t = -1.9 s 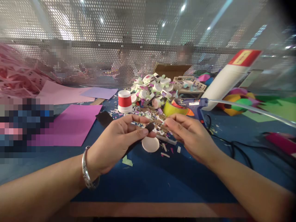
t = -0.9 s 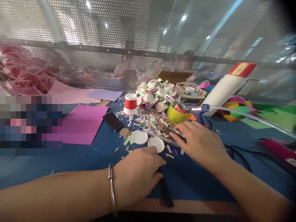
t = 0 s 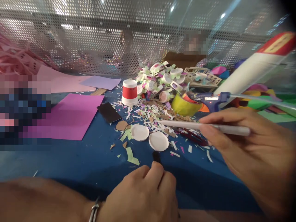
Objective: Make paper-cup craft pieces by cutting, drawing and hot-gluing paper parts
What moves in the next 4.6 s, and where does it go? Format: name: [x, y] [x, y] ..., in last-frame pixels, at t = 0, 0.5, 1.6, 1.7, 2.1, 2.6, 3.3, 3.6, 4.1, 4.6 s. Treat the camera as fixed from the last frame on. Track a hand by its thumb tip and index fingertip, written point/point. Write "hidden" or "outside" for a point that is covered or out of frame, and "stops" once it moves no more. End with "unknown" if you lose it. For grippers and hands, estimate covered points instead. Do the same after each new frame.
black paper strip: [157, 158] [157, 161] [158, 163] [158, 163] [159, 162] [159, 162] [158, 162] [158, 161] [156, 161] [189, 211]
white pen: [203, 128] [212, 154] [196, 156] [196, 155] [198, 155] [205, 157] [201, 159] [205, 150] [184, 128] [164, 132]
left hand: [172, 193]/[168, 191] [173, 198]/[172, 187] [167, 192]/[169, 183] [168, 189]/[169, 181] [167, 192]/[170, 182] [165, 190]/[169, 181] [168, 190]/[169, 180] [171, 192]/[169, 180] [180, 197]/[173, 194] [184, 204]/[172, 198]
right hand: [200, 125]/[201, 122] [205, 147]/[202, 150] [194, 151]/[189, 155] [194, 150]/[189, 154] [196, 149]/[192, 154] [201, 151]/[196, 156] [196, 151]/[192, 155] [201, 141]/[197, 144] [188, 130]/[189, 129] [173, 136]/[175, 137]

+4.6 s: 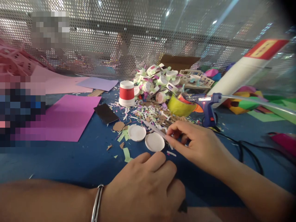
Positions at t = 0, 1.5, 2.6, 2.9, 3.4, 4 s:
black paper strip: [183, 207] [163, 137] [161, 131] [161, 131] [163, 132] [164, 134]
white pen: [160, 132] [171, 139] stops
dark red thread snips: hidden [197, 127] [181, 129] [181, 130] [179, 132] [179, 132]
left hand: [179, 201]/[168, 196] [163, 140]/[163, 147] [159, 130]/[159, 136] [160, 132]/[161, 138] [161, 133]/[163, 140] [162, 133]/[163, 142]
right hand: [168, 135]/[171, 136] [182, 125]/[185, 130] [182, 132]/[174, 131] [180, 132]/[173, 130] [179, 134]/[171, 134] [180, 133]/[172, 134]

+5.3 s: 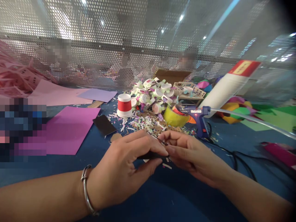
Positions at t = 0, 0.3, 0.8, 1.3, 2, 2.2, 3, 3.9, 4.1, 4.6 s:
black paper strip: [150, 156] [151, 154] [156, 140] [147, 137] [133, 125] [136, 127] [141, 134] [148, 149] [160, 166] [161, 169]
dark red thread snips: [163, 142] [164, 141] [179, 137] [170, 136] [167, 139] [165, 137] [166, 140] [171, 139] [176, 138] [178, 138]
left hand: [158, 159]/[167, 158] [158, 158]/[167, 156] [160, 142]/[149, 129] [159, 141]/[158, 139] [147, 124]/[147, 124] [150, 129]/[150, 127] [155, 135]/[153, 134] [158, 152]/[165, 149] [155, 161]/[172, 159] [169, 172]/[171, 165]
right hand: [164, 145]/[159, 141] [163, 148]/[160, 142] [168, 139]/[166, 132] [163, 141]/[159, 136] [166, 131]/[161, 136] [164, 133]/[160, 138] [166, 136]/[162, 142] [165, 138]/[164, 141] [163, 141]/[164, 137] [166, 140]/[166, 137]

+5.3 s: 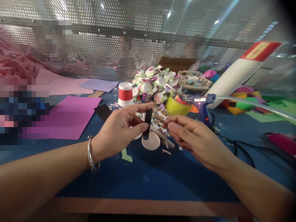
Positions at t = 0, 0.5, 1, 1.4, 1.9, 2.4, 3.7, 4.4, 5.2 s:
black paper strip: [148, 123] [152, 131] [154, 132] [139, 133] [135, 148] [132, 164] stops
short pointed black paper piece: hidden hidden hidden [147, 115] [154, 168] stops
dark red thread snips: [166, 122] [163, 130] [163, 131] [169, 123] [174, 127] [174, 128] [174, 130] stops
brown cardboard disc: [116, 125] [116, 125] [116, 125] [116, 125] [116, 125] [115, 125] [135, 117] [137, 120] [139, 119]
left hand: [149, 125]/[154, 104] [151, 135]/[160, 113] [152, 136]/[163, 113] [145, 128]/[157, 110] [147, 168]/[168, 163] [119, 124]/[120, 125] [139, 116]/[138, 114] [144, 116]/[144, 118] [144, 116]/[149, 115]
right hand: [168, 122]/[165, 129] [163, 130]/[163, 137] [162, 132]/[165, 139] [164, 126]/[167, 127] [163, 129]/[169, 129] [164, 130]/[169, 129] [167, 132]/[170, 130] stops

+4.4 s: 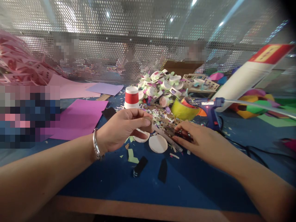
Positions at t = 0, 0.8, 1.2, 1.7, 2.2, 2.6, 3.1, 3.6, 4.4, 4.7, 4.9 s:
brown cardboard disc: [146, 123] [148, 123] [140, 116] [145, 119] [150, 122] [152, 123] [173, 122] [177, 133] [182, 140] [183, 138] [180, 134]
left hand: [153, 120]/[153, 122] [153, 120]/[158, 119] [146, 113]/[144, 107] [149, 119]/[147, 115] [155, 120]/[151, 116] [157, 122]/[154, 126] [177, 121]/[173, 123] [184, 135]/[177, 136] [183, 130]/[176, 138] [185, 132]/[176, 137] [182, 129]/[175, 136]
right hand: [175, 136]/[178, 135] [174, 136]/[178, 134] [176, 136]/[178, 134] [179, 136]/[179, 133] [179, 136]/[179, 134] [179, 136]/[180, 134] [182, 135]/[184, 132] [180, 139]/[184, 147] [181, 136]/[183, 146] [184, 135]/[183, 144] [184, 133]/[184, 143]

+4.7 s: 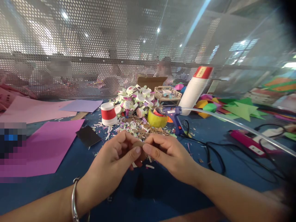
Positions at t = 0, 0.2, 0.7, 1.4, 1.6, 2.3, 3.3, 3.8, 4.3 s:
brown cardboard disc: [141, 152] [139, 149] [134, 145] [125, 138] [123, 135] [129, 137] [124, 132] stops
blue hot glue gun: [173, 115] [173, 115] [173, 115] [173, 115] [173, 115] [173, 114] [173, 122] [167, 128] [167, 128]
left hand: [144, 145]/[140, 150] [143, 143]/[140, 149] [136, 138]/[133, 146] [126, 132]/[124, 140] [126, 130]/[126, 136] [133, 139]/[131, 130] [130, 139]/[126, 126] [131, 140]/[128, 127] [132, 140]/[130, 127]
right hand: [143, 149]/[146, 156] [144, 146]/[147, 155] [154, 134]/[155, 142] [169, 122]/[171, 126] [172, 122]/[174, 126] [168, 122]/[170, 121] [162, 131]/[168, 139] [161, 136]/[165, 142] [162, 136]/[170, 144]

